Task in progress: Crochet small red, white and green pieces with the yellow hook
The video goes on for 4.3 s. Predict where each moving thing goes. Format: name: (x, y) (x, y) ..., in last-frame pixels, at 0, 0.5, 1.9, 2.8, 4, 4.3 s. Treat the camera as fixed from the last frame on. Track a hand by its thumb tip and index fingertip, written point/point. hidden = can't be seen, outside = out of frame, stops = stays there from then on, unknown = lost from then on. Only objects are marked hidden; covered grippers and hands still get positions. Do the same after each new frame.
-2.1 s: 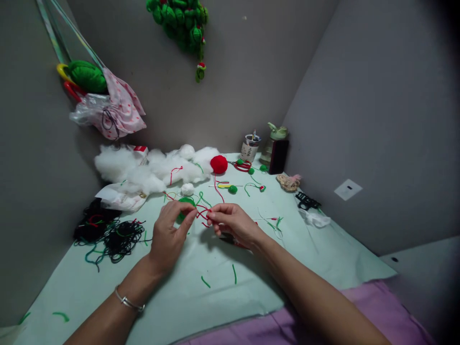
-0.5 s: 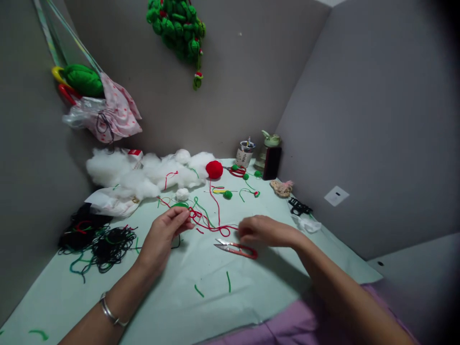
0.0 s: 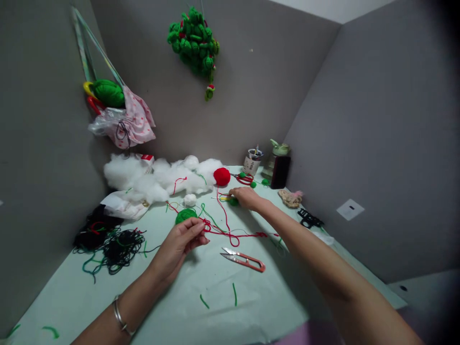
yellow crochet hook: (224, 198) (256, 200) (258, 236) (250, 244) (248, 252) (247, 254)
small red crochet piece with yarn: (206, 225) (208, 229) (217, 237) (213, 235) (222, 245) (221, 244)
left hand: (207, 223)/(203, 227) (211, 226)/(205, 232) (220, 233)/(215, 240) (216, 234)/(212, 237) (224, 244)/(224, 244) (225, 246)/(223, 248)
right hand: (230, 199)/(229, 194) (261, 211)/(265, 212) (234, 238)/(231, 233) (226, 241)/(231, 241) (225, 244)/(230, 244) (223, 245)/(229, 247)

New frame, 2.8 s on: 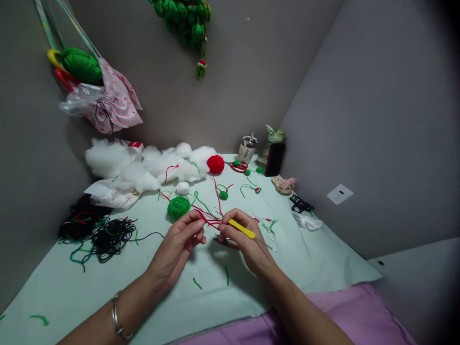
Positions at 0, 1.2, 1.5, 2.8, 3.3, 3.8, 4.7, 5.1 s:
yellow crochet hook: (241, 228) (240, 237) (239, 238) (256, 252) (251, 248) (245, 219) stops
small red crochet piece with yarn: (206, 221) (214, 231) (213, 230) (211, 224) (216, 232) (215, 234) (216, 231) (219, 232)
left hand: (208, 220)/(204, 223) (216, 230)/(216, 229) (217, 232)/(215, 233) (211, 224)/(206, 230) (217, 231)/(209, 239) (218, 232)/(211, 238) (216, 226)/(214, 235) (223, 238)/(213, 247)
right hand: (218, 226)/(223, 226) (217, 230)/(222, 230) (215, 231)/(222, 233) (231, 237)/(214, 239) (219, 237)/(219, 243) (232, 221)/(226, 224) (233, 222)/(227, 224) (228, 221)/(222, 222)

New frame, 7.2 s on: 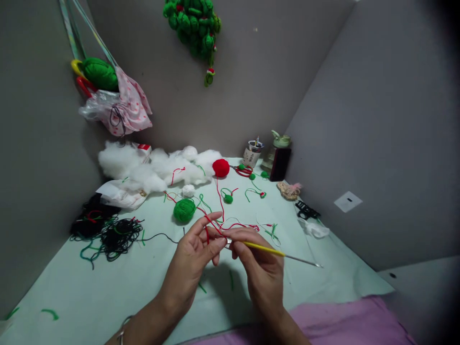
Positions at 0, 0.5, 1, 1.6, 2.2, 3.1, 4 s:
yellow crochet hook: (262, 248) (280, 244) (282, 243) (276, 253) (272, 258) (272, 252) (271, 254)
small red crochet piece with yarn: (224, 240) (219, 246) (221, 249) (223, 253) (227, 253) stops
left hand: (228, 235)/(221, 214) (225, 241)/(225, 224) (224, 244)/(222, 223) (225, 245)/(224, 228) (231, 254)/(228, 235) (234, 252)/(232, 233) (231, 251)/(219, 218)
right hand: (235, 241)/(228, 239) (251, 242)/(243, 243) (252, 245)/(244, 245) (246, 254)/(235, 250) (246, 252)/(236, 252) (247, 249)/(239, 249) (246, 253)/(238, 254)

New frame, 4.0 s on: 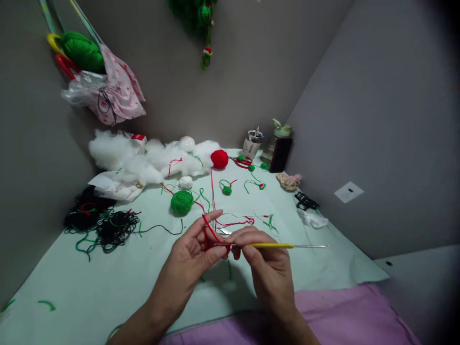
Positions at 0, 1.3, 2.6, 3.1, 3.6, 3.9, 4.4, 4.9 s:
yellow crochet hook: (271, 245) (279, 260) (272, 245) (299, 236) (281, 247) (279, 246) stops
small red crochet piece with yarn: (226, 247) (218, 241) (223, 243) (209, 231) (216, 236) (218, 238) stops
left hand: (229, 242)/(217, 209) (224, 239)/(223, 216) (224, 238)/(220, 218) (212, 232)/(211, 215) (219, 234)/(216, 230) (220, 235)/(217, 231) (219, 237)/(218, 233) (220, 237)/(221, 234)
right hand: (245, 244)/(236, 246) (246, 252)/(234, 247) (245, 243)/(236, 242) (267, 233)/(258, 233) (252, 241)/(244, 240) (250, 238)/(241, 237) stops

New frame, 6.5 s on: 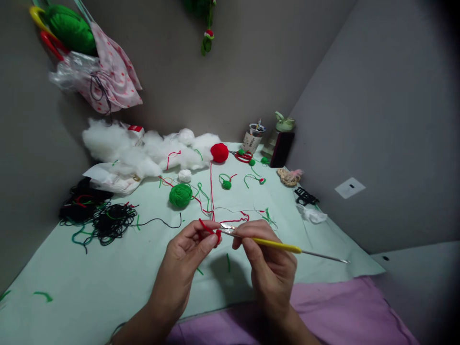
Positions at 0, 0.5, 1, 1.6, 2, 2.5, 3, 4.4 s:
yellow crochet hook: (275, 245) (272, 240) (274, 244) (268, 259) (262, 245) (246, 285) (283, 252) (269, 234)
small red crochet piece with yarn: (218, 237) (216, 237) (217, 236) (217, 237) (225, 242) (220, 239) (228, 272) (217, 244)
left hand: (219, 232)/(219, 229) (219, 230)/(215, 236) (218, 232)/(214, 237) (220, 234)/(214, 234) (225, 240)/(219, 230) (225, 234)/(226, 217) (224, 261)/(221, 243) (217, 232)/(217, 214)
right hand: (245, 238)/(237, 237) (244, 237)/(235, 238) (244, 238)/(236, 236) (233, 246)/(226, 241) (232, 237)/(227, 236) (228, 249)/(219, 238) (272, 265)/(261, 266) (245, 236)/(232, 240)

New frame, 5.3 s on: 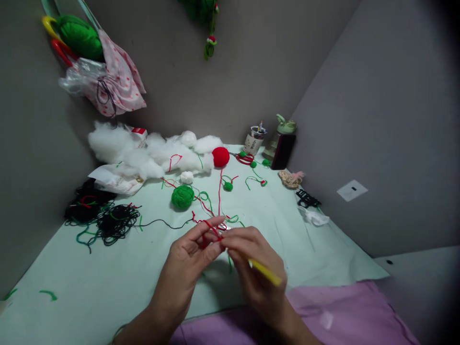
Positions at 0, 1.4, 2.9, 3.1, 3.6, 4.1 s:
yellow crochet hook: (264, 271) (274, 241) (264, 247) (238, 287) (279, 245) (280, 250)
small red crochet piece with yarn: (221, 244) (219, 241) (225, 243) (215, 235) stops
left hand: (226, 238)/(224, 220) (220, 234)/(217, 219) (227, 238)/(226, 224) (223, 233)/(223, 219) (219, 230)/(216, 217) (216, 228)/(215, 229)
right hand: (230, 251)/(218, 243) (247, 242)/(236, 243) (235, 243)/(223, 241) (227, 255)/(212, 241) (254, 240)/(242, 239) (252, 243)/(241, 243)

